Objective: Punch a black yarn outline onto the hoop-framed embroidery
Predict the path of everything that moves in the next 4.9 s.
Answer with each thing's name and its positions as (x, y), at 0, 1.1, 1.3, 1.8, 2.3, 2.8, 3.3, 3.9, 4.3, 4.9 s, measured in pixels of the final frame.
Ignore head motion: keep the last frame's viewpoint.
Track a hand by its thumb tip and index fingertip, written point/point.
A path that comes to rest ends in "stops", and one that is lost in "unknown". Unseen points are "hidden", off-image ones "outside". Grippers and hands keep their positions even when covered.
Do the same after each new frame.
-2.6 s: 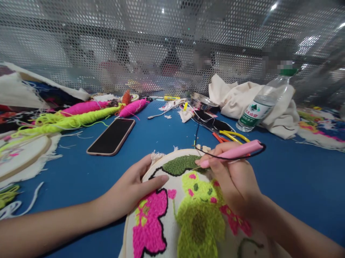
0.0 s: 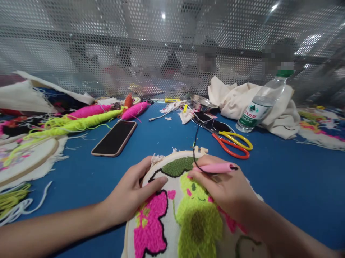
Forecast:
pink punch needle: (215, 168) (235, 158) (235, 158) (216, 176) (202, 172) (232, 158) (233, 161) (231, 160) (235, 158) (210, 172)
left hand: (166, 178)/(170, 162) (171, 175)/(173, 161) (171, 175)/(173, 161) (171, 178)/(173, 160) (169, 176)/(172, 159) stops
right hand: (192, 171)/(200, 180) (208, 163)/(202, 168) (207, 164)/(202, 169) (196, 176)/(198, 181) (191, 172)/(193, 178) (205, 165)/(204, 170) (206, 167)/(206, 173) (207, 166)/(204, 170) (210, 167)/(207, 172) (196, 174)/(201, 179)

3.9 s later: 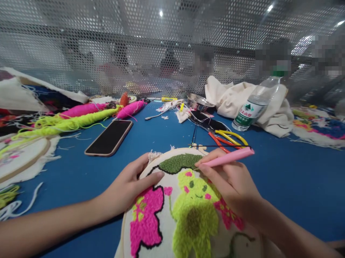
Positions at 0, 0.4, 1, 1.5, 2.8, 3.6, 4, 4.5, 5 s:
pink punch needle: (225, 158) (230, 157) (205, 171) (226, 154) (233, 151) (225, 167) (221, 170) (229, 149) (234, 146)
left hand: (165, 172)/(168, 158) (166, 172)/(169, 158) (165, 174)/(168, 158) (168, 171)/(170, 159) (167, 177)/(169, 160) (164, 180)/(168, 161) stops
right hand: (202, 165)/(199, 169) (205, 166)/(202, 171) (192, 173)/(197, 178) (209, 161)/(205, 167) (213, 160)/(209, 165) (203, 173)/(205, 176) (202, 172)/(203, 175) (209, 161)/(212, 171) (216, 156)/(214, 163)

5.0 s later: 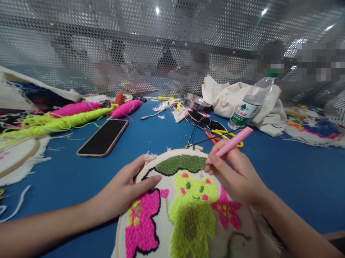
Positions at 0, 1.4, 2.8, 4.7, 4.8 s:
pink punch needle: (230, 145) (219, 151) (225, 155) (239, 156) (236, 158)
right hand: (211, 156)/(210, 162) (203, 161)/(203, 168) (214, 159)/(208, 164) (222, 159)/(214, 165) (216, 162)/(210, 167)

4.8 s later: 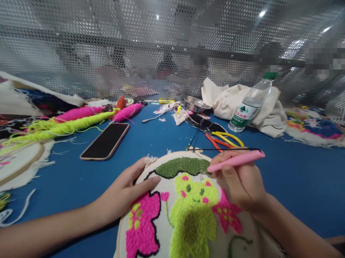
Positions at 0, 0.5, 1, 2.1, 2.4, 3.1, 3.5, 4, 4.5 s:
pink punch needle: (236, 161) (216, 166) (211, 162) stops
left hand: (163, 179)/(165, 163) (158, 179)/(163, 163) (168, 173)/(161, 167) (185, 151)/(176, 153) (176, 133)/(173, 134) (151, 112)/(152, 110) (132, 88)/(131, 94) (173, 136)/(185, 127) (196, 117)/(197, 119)
right hand: (217, 164)/(210, 170) (202, 172)/(204, 175) (202, 169)/(209, 177) (202, 166)/(204, 172) (203, 167)/(205, 173) (202, 166)/(206, 173) (203, 166)/(205, 172) (202, 167)/(208, 172) (201, 167)/(208, 173)

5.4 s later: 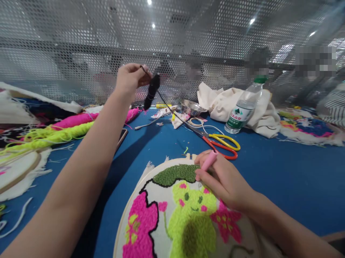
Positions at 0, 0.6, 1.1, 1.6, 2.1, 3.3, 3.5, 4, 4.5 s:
black yarn skein: (152, 91) (152, 93) (149, 108) (141, 113) stops
left hand: (147, 67)/(149, 70) (139, 63)/(140, 65) (140, 70)/(141, 71) (111, 6)/(114, 14) (139, 100)/(148, 95) unknown

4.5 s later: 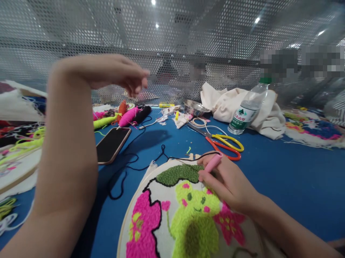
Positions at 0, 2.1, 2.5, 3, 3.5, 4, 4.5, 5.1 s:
black yarn skein: (143, 114) (143, 114) (143, 114) (142, 113) (146, 113) (150, 122) (153, 122) (156, 122)

